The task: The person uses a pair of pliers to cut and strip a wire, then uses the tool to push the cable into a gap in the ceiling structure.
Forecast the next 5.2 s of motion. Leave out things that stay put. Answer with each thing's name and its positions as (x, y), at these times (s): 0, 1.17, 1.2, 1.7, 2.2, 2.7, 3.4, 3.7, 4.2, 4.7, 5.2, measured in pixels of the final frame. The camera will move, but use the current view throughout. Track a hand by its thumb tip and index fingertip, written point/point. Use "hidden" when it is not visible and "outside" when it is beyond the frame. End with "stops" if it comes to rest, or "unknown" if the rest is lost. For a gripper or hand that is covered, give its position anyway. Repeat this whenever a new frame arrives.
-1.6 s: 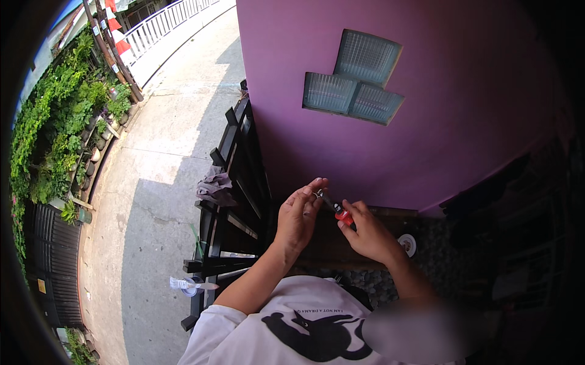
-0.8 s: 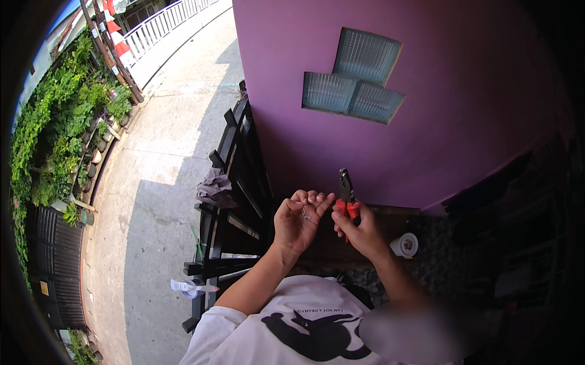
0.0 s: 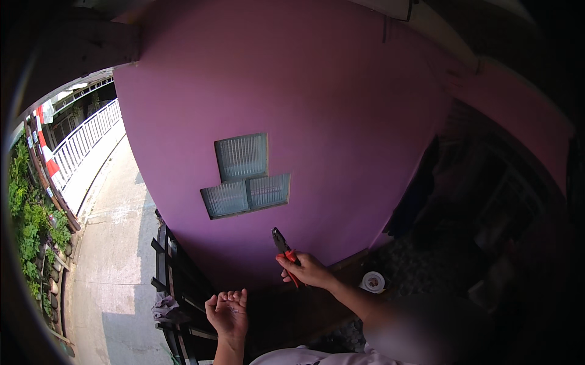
red-handled pliers: (285, 249) (365, 29) (364, 29) (370, 29) (367, 24) (263, 233) (260, 299) (255, 299) stops
left hand: (214, 296)/(225, 302) (194, 319)/(206, 321) (195, 319)/(206, 321) (198, 316)/(209, 318) (203, 319)/(214, 324) (206, 302)/(217, 307) (213, 289)/(226, 290) (220, 300)/(224, 296) (223, 296)/(225, 295) stops
right hand: (281, 257)/(280, 261) (358, 32)/(358, 42) (358, 32)/(358, 42) (362, 31)/(365, 40) (358, 25)/(353, 37) (260, 239)/(272, 251) (267, 307)/(268, 293) (264, 307)/(271, 297) (262, 307)/(277, 300) stops

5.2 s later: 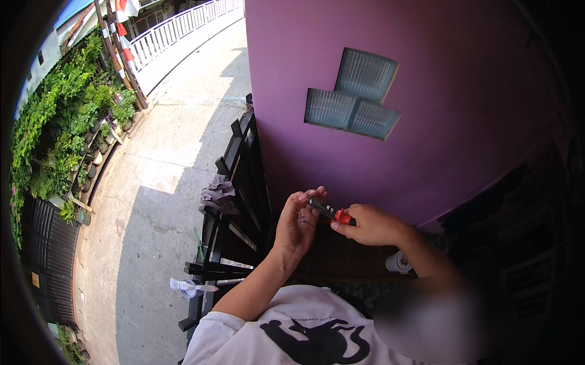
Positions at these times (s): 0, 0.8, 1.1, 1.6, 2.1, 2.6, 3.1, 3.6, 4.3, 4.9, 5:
red-handled pliers: (332, 214) (343, 207) (350, 205) (366, 190) (368, 187) (414, 155) (513, 74) (529, 46) (527, 42) stops
left hand: (304, 195)/(305, 197) (293, 203)/(294, 205) (295, 202)/(296, 200) (295, 192)/(301, 196) (300, 196)/(300, 193) (288, 202)/(289, 198) (278, 209)/(279, 212) (273, 216)/(273, 215) (275, 216)/(276, 218) stops
right hand: (335, 226)/(350, 231) (343, 219)/(347, 228) (349, 215)/(347, 222) (365, 196)/(356, 203) (367, 194)/(359, 200) (413, 159)/(402, 163) (508, 69)/(500, 77) (524, 43)/(519, 50) (521, 36)/(517, 45) (523, 33)/(517, 40) (521, 31)/(517, 35)

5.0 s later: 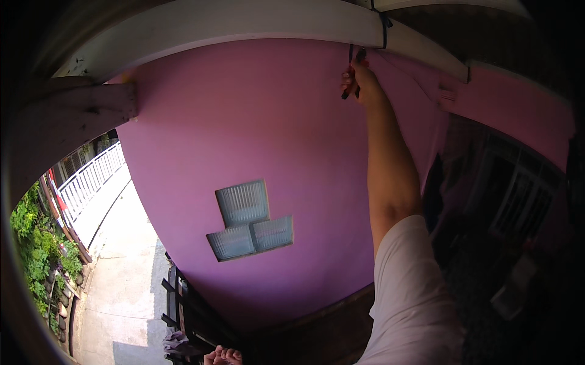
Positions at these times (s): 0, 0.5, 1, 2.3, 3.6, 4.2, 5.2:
red-handled pliers: (358, 63) (267, 261) (275, 322) (291, 312) (385, 72) (382, 67) (307, 200)
left hand: (212, 350)/(218, 352) (211, 339)/(215, 340) (233, 312)/(241, 312) (236, 319)/(238, 320) (204, 338)/(212, 342) (206, 338)/(215, 341) (211, 336)/(219, 341)
right hand: (349, 63)/(346, 73) (268, 265)/(277, 273) (277, 330)/(290, 334) (291, 319)/(297, 323) (375, 75)/(379, 87) (373, 71)/(376, 82) (302, 204)/(308, 217)

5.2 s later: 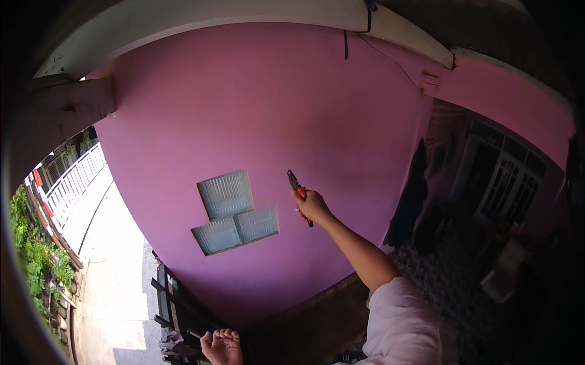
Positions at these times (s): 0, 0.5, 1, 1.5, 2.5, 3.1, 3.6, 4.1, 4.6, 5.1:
red-handled pliers: (298, 188) (263, 314) (265, 314) (264, 315) (263, 315) (278, 283) (368, 102) (379, 60) (378, 56) (381, 55)
bunch of small metal bits: hidden (244, 326) (243, 327) (242, 325) (241, 327) (235, 330) (228, 343) hidden hidden hidden
left hand: (208, 332)/(217, 337) (226, 311)/(233, 313) (233, 311)/(239, 309) (234, 309)/(237, 308) (234, 310)/(240, 310) (226, 317)/(227, 318) (213, 329)/(216, 332) (211, 336)/(210, 340) (212, 335)/(212, 343) (215, 333)/(214, 342)
right hand: (293, 192)/(300, 205) (263, 322)/(282, 321) (265, 322)/(284, 322) (265, 324)/(283, 322) (264, 323)/(281, 324) (280, 290)/(287, 294) (359, 103)/(359, 115) (369, 61)/(373, 71) (370, 56)/(373, 66) (372, 56)/(378, 67)

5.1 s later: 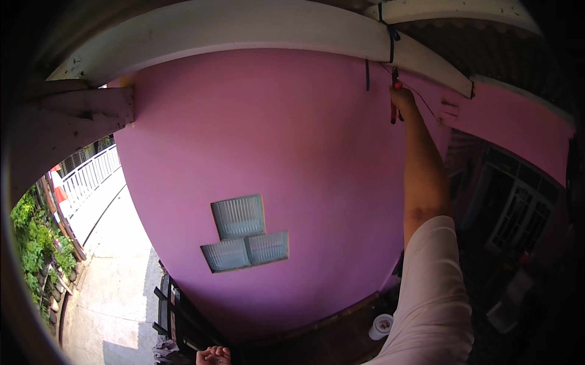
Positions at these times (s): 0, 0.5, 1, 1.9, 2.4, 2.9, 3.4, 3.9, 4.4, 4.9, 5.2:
red-handled pliers: (396, 83) (391, 83) (393, 83) (392, 87) (392, 83) (392, 80) (330, 209) (257, 341) (255, 351) (251, 348) (251, 348)
left hand: (209, 350)/(207, 358) (210, 351)/(210, 355) (212, 352)/(211, 357) (209, 354)/(209, 360) (209, 353)/(210, 356) (211, 354)/(210, 360) (213, 352)/(213, 355) (227, 338)/(228, 338) (219, 341)/(224, 340) (223, 341)/(223, 339) (224, 340)/(224, 339)
right hand: (387, 85)/(392, 96) (385, 86)/(387, 95) (385, 85)/(388, 95) (386, 89)/(389, 103) (386, 83)/(388, 98) (385, 80)/(387, 93) (325, 212)/(328, 222) (255, 348)/(265, 354) (254, 358)/(266, 361) (252, 356)/(263, 358) (251, 355)/(262, 358)

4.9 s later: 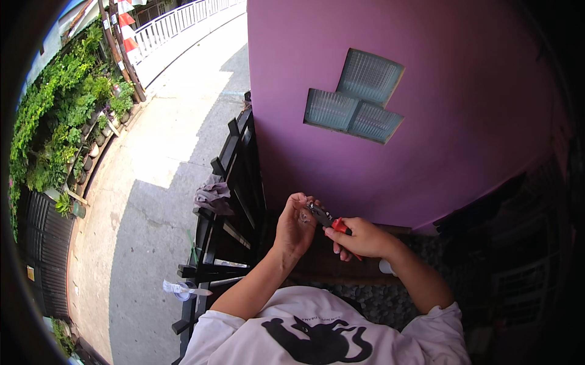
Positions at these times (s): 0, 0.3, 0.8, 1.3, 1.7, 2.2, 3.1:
red-handled pliers: (330, 222) (330, 222) (331, 227) (336, 225) (346, 218) (342, 228) (355, 243)
bunch of small metal bits: (303, 218) (304, 218) (300, 215) (298, 221) (295, 222) (291, 228) hidden
left hand: (304, 201)/(304, 199) (305, 200)/(305, 199) (297, 199)/(298, 200) (292, 203)/(295, 202) (289, 203)/(290, 204) (283, 205)/(284, 214) (254, 242)/(256, 258)
right hand: (329, 232)/(334, 239) (328, 230)/(334, 238) (329, 235)/(331, 242) (337, 235)/(335, 241) (345, 226)/(341, 232) (339, 235)/(334, 241) (352, 245)/(350, 251)

